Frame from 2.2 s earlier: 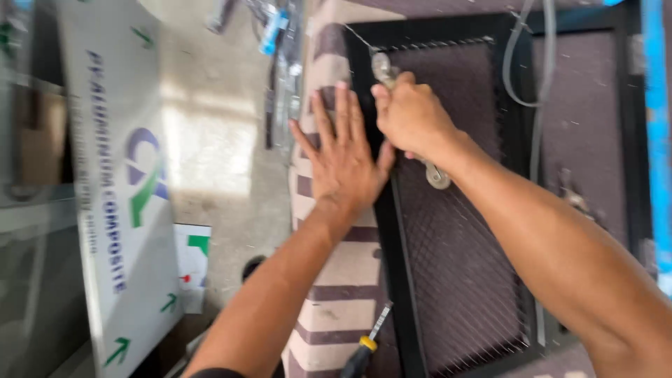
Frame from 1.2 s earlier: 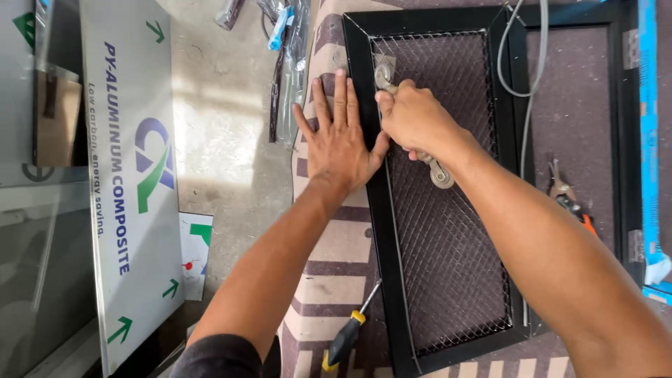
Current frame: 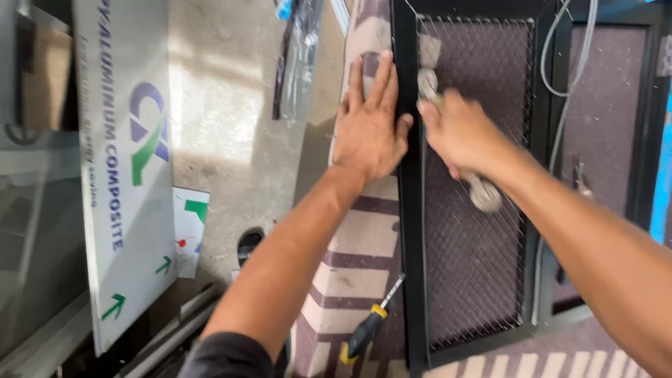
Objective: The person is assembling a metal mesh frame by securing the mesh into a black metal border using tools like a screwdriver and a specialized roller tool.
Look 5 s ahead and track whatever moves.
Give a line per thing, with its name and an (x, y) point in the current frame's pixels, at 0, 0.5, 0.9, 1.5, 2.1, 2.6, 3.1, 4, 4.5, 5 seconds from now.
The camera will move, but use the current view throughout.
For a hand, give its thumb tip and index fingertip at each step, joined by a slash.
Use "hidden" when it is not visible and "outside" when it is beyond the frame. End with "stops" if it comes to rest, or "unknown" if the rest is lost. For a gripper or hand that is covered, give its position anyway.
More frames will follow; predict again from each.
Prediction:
double-wheel spline roller with wooden handle: (456, 140) (463, 160) (444, 141) (459, 196) (466, 244) (454, 338) (445, 345) (467, 190) (469, 207) (472, 240)
left hand: (408, 120)/(393, 66) (407, 116)/(394, 65) (404, 112)/(392, 64) (402, 107)/(392, 64) (399, 104)/(390, 63) (437, 238)/(429, 187) (427, 290)/(439, 251) (439, 315)/(395, 243) stops
right hand: (423, 98)/(442, 114) (427, 113)/(447, 128) (425, 126)/(439, 144) (429, 158)/(446, 171) (435, 209)/(447, 218) (432, 334)/(449, 323) (430, 349)/(445, 340) (451, 161)/(445, 183) (440, 171)/(448, 178) (438, 202)/(452, 207)

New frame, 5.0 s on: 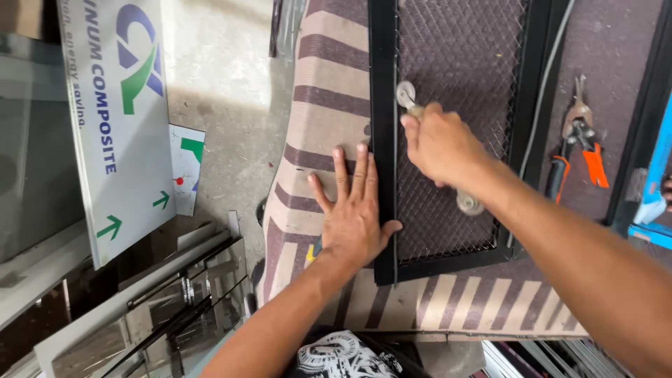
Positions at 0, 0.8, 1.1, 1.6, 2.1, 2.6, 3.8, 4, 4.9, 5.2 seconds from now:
double-wheel spline roller with wooden handle: (438, 149) (439, 130) (421, 114) (420, 138) (433, 174) (430, 188) (424, 218) (421, 232) (436, 256) (416, 251)
left hand: (396, 225)/(362, 153) (396, 229)/(362, 152) (394, 227)/(360, 152) (392, 229)/(362, 152) (395, 233)/(365, 155) (373, 223)/(360, 153) (378, 222)/(361, 155) (375, 215)/(360, 148) (388, 218)/(370, 151) (383, 216)/(364, 150)
right hand: (404, 105)/(421, 117) (412, 96)/(422, 110) (395, 84)/(412, 102) (392, 106)/(413, 118) (395, 135)/(421, 141) (395, 156)/(415, 165) (397, 216)/(417, 220) (394, 219)/(408, 218) (403, 241)/(416, 238) (398, 251)/(418, 249)

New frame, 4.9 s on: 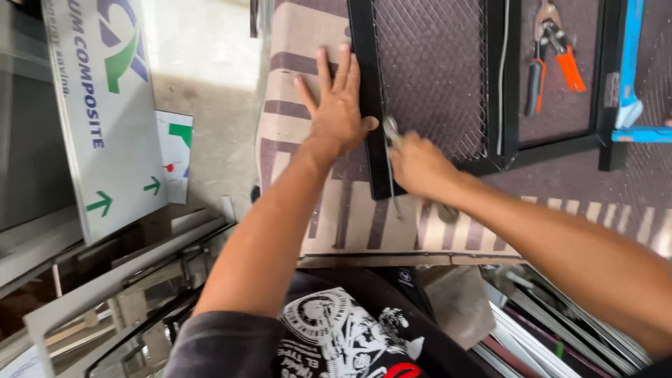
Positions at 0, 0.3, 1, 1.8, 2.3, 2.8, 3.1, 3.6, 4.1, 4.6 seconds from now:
double-wheel spline roller with wooden handle: (419, 171) (400, 173) (400, 186) (429, 215) (493, 193) stops
black and yellow screwdriver: hidden hidden hidden hidden (302, 117) (380, 192) (363, 171) (367, 166) (384, 171) (423, 209)
tin snips with orange and gray handles: (550, 38) (550, 38) (550, 38) (550, 38) (550, 38) (550, 38) (558, 123) (450, 212) (437, 215) (443, 170)
left hand: (367, 125)/(341, 54) (362, 125)/(334, 54) (362, 119)/(332, 50) (363, 121)/(333, 47) (309, 123)/(299, 121) (392, 186)/(376, 190) (379, 167)/(370, 169) (381, 163)/(374, 165) (388, 170)/(378, 165) (427, 201)/(420, 184)
right hand: (384, 151)/(397, 149) (381, 165)/(400, 164) (380, 173)/(395, 174) (408, 197)/(422, 200) (516, 156)/(535, 131) (521, 99)/(550, 44) (555, 182)/(510, 142) (471, 241)/(428, 236) (458, 235)/(415, 234) (455, 182)/(442, 171)

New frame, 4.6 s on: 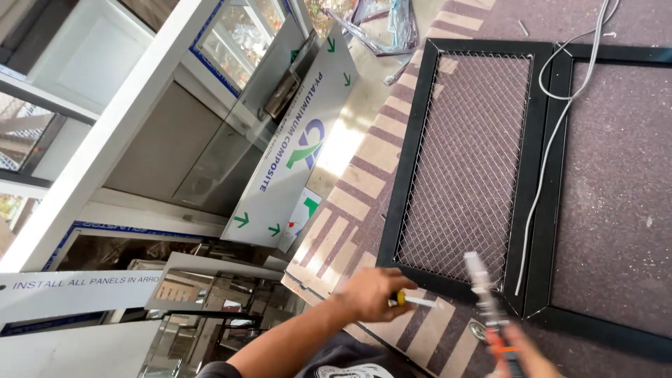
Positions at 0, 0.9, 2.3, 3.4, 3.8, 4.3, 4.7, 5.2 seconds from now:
black and yellow screwdriver: (399, 298) (415, 306) (405, 280) (406, 280) (427, 285) (413, 273) (412, 278) outside
tin snips with orange and gray handles: (495, 323) (630, 359) stops
left hand: (410, 298)/(410, 281) (409, 284)/(413, 298) (401, 269)/(410, 282) (402, 269)/(414, 281) (392, 302)/(395, 313) (402, 276)/(414, 292) (388, 287)/(396, 301) (471, 316)/(506, 305)
right hand: (505, 344)/(502, 331) (416, 311)/(422, 296) (400, 273)/(406, 268) (401, 269)/(408, 272) (423, 287)/(435, 284) (407, 262)/(415, 256) (415, 289)/(426, 288) outside

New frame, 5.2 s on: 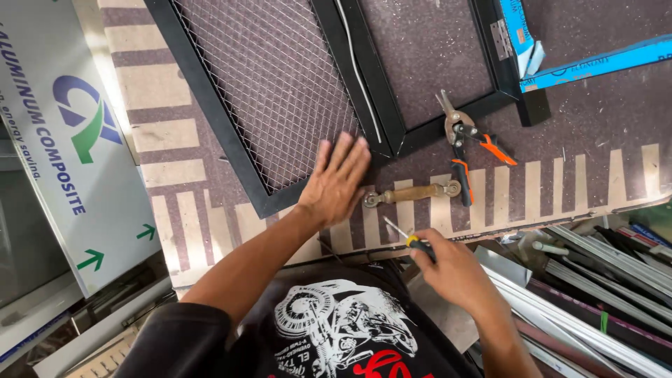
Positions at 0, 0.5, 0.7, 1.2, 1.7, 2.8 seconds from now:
black and yellow screwdriver: (415, 243) (398, 168) (390, 165) (383, 164) (436, 224) (526, 161)
left hand: (355, 191)/(373, 163) (349, 189)/(351, 155) (348, 185)/(350, 153) (345, 184)/(350, 155) (355, 194)/(367, 154) (364, 189)/(346, 127)
right hand: (416, 251)/(423, 235) (397, 168)/(395, 157) (388, 167)/(389, 155) (384, 168)/(391, 164) (432, 233)/(444, 219) (509, 182)/(538, 166)

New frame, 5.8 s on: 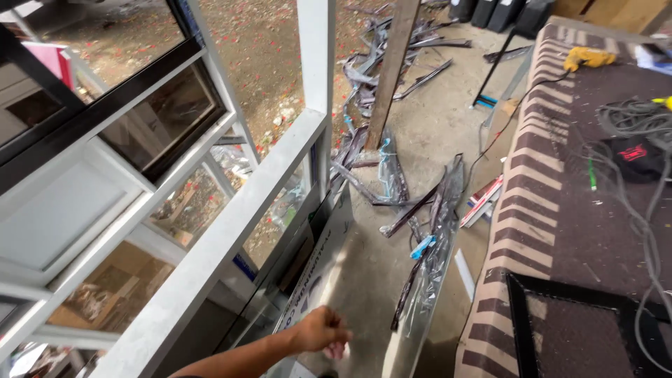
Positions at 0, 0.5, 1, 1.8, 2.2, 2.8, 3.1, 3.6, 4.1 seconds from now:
black and yellow screwdriver: hidden outside (535, 343) (536, 311) (537, 321) (530, 310) (540, 318) stops
left hand: (351, 332)/(343, 344) (379, 349)/(373, 350) (532, 324)/(533, 340) (526, 308)/(527, 320) (534, 309)/(537, 324) (529, 304)/(538, 323) (535, 306)/(538, 322) stops

